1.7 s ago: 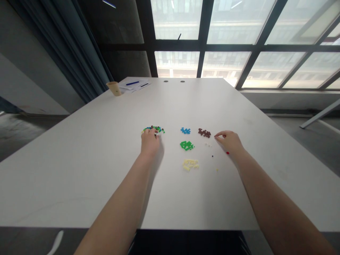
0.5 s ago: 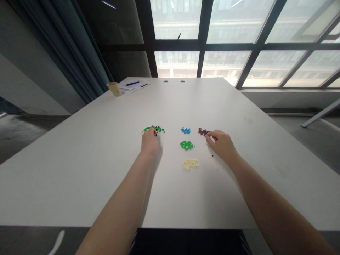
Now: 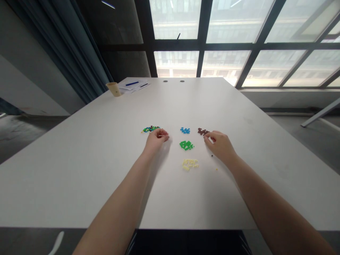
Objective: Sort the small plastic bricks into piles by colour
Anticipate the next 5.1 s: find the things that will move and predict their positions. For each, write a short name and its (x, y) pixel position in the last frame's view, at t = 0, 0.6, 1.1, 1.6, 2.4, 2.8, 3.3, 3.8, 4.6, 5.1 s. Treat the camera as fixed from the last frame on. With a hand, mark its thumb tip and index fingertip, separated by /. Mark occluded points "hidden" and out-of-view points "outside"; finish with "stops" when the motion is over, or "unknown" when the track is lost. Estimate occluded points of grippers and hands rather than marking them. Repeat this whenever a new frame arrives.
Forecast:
small green brick: hidden (187, 143) (189, 145) (190, 148) (189, 149) (191, 147) (192, 147) (195, 143) stops
left hand: (169, 137)/(166, 135) (188, 145)/(186, 139) (192, 148)/(188, 140) (193, 150)/(189, 141) (192, 150)/(189, 144) (191, 148)/(188, 143) (190, 149)/(190, 143) (184, 143)/(182, 139) (156, 138)/(160, 136) (153, 141)/(158, 135)
right hand: (206, 137)/(205, 141) (193, 145)/(190, 145) (193, 147)/(191, 148) (193, 147)/(192, 149) (193, 149)/(191, 151) (193, 147)/(191, 148) (194, 148)/(191, 147) (197, 144)/(195, 145) (200, 143)/(194, 144) (202, 141)/(199, 142)

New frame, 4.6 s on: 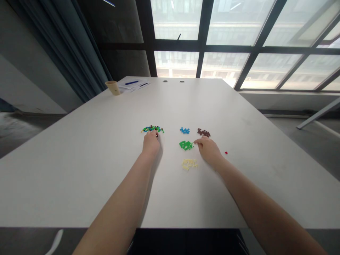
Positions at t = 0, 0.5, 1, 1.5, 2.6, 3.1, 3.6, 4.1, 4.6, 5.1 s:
small green brick: hidden hidden (175, 138) (190, 144) (191, 143) (194, 141) (194, 144) stops
left hand: (155, 138)/(159, 136) (153, 141)/(157, 135) (175, 138)/(176, 137) (191, 145)/(190, 142) (185, 139)/(189, 140) (179, 136)/(179, 136) (162, 137)/(165, 136) (157, 136)/(162, 135) stops

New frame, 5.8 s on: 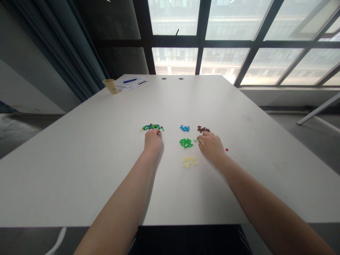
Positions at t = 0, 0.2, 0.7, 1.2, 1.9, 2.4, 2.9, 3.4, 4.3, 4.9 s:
small brown brick: (159, 134) (159, 134) (159, 134) (159, 134) (159, 134) (161, 132) (178, 132) (189, 141) (214, 133) (211, 132)
left hand: (157, 134)/(161, 133) (157, 134)/(161, 133) (157, 134)/(162, 133) (158, 134)/(162, 133) (158, 133)/(162, 133) (161, 133)/(164, 132) (177, 134)/(178, 132) (190, 142)/(193, 144) (160, 134)/(164, 132) (162, 135)/(165, 135)
right hand: (201, 141)/(197, 142) (200, 142)/(196, 143) (199, 144)/(194, 144) (198, 144)/(193, 145) (198, 143)/(195, 145) (198, 144)/(192, 143) (197, 142)/(191, 139) (193, 144)/(189, 140) (216, 133)/(214, 133) (216, 134)/(212, 133)

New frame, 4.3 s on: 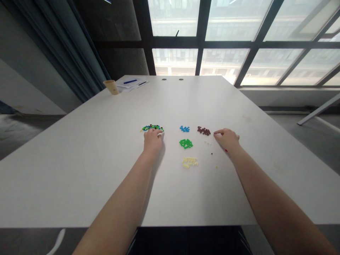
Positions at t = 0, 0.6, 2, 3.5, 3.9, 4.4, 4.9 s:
small green brick: (160, 136) (161, 135) (189, 146) (194, 143) (192, 143) (192, 143) hidden
small green brick: hidden hidden hidden (162, 136) (162, 136) (162, 136) (184, 139)
left hand: (160, 135)/(164, 133) (162, 136)/(165, 135) (190, 146)/(190, 138) (159, 136)/(164, 133) (157, 134)/(161, 134) (161, 136)/(163, 136) (186, 142)/(186, 139)
right hand: (216, 133)/(214, 134) (216, 135)/(212, 134) (191, 147)/(188, 145) (198, 142)/(194, 143) (198, 143)/(193, 144) (198, 141)/(195, 142) (192, 144)/(189, 140)

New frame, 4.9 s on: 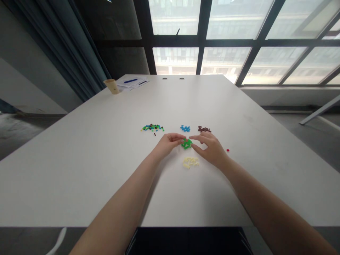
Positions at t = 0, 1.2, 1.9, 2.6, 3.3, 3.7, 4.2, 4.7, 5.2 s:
small green brick: (185, 139) (189, 143) (196, 139) (195, 140) (192, 141) (192, 141) hidden hidden hidden
small brown brick: (155, 135) (155, 135) (155, 135) (159, 133) (163, 132) (175, 132) (189, 145) stops
left hand: (187, 142)/(187, 139) (188, 142)/(187, 140) (178, 134)/(176, 134) (159, 136)/(165, 134) (162, 134)/(167, 131) (177, 136)/(174, 132) (192, 146)/(189, 136) (191, 144)/(191, 140) (190, 144)/(191, 140)
right hand: (193, 144)/(190, 140) (201, 142)/(198, 139) (197, 140)/(195, 139) (200, 139)/(194, 140) (203, 139)/(198, 139) (200, 139)/(195, 138) (191, 147)/(186, 142) stops

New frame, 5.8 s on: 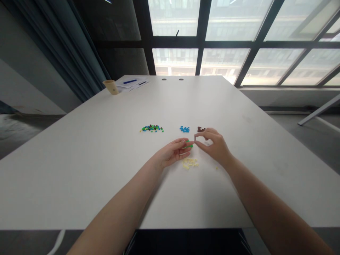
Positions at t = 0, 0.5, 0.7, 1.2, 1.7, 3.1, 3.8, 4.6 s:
small brown brick: (195, 138) (212, 132) (210, 132) (210, 132) hidden hidden hidden hidden
left hand: (187, 142)/(188, 140) (184, 141)/(182, 137) (181, 139)/(179, 136) (145, 129)/(146, 123) (162, 133)/(162, 132) (189, 144)/(185, 136) (191, 145)/(188, 139) (190, 147)/(188, 141)
right hand: (198, 139)/(196, 137) (213, 132)/(212, 131) (214, 132)/(212, 131) (215, 133)/(210, 133) (209, 136)/(204, 136) (191, 144)/(188, 141) (193, 145)/(190, 145) (192, 147)/(188, 146)

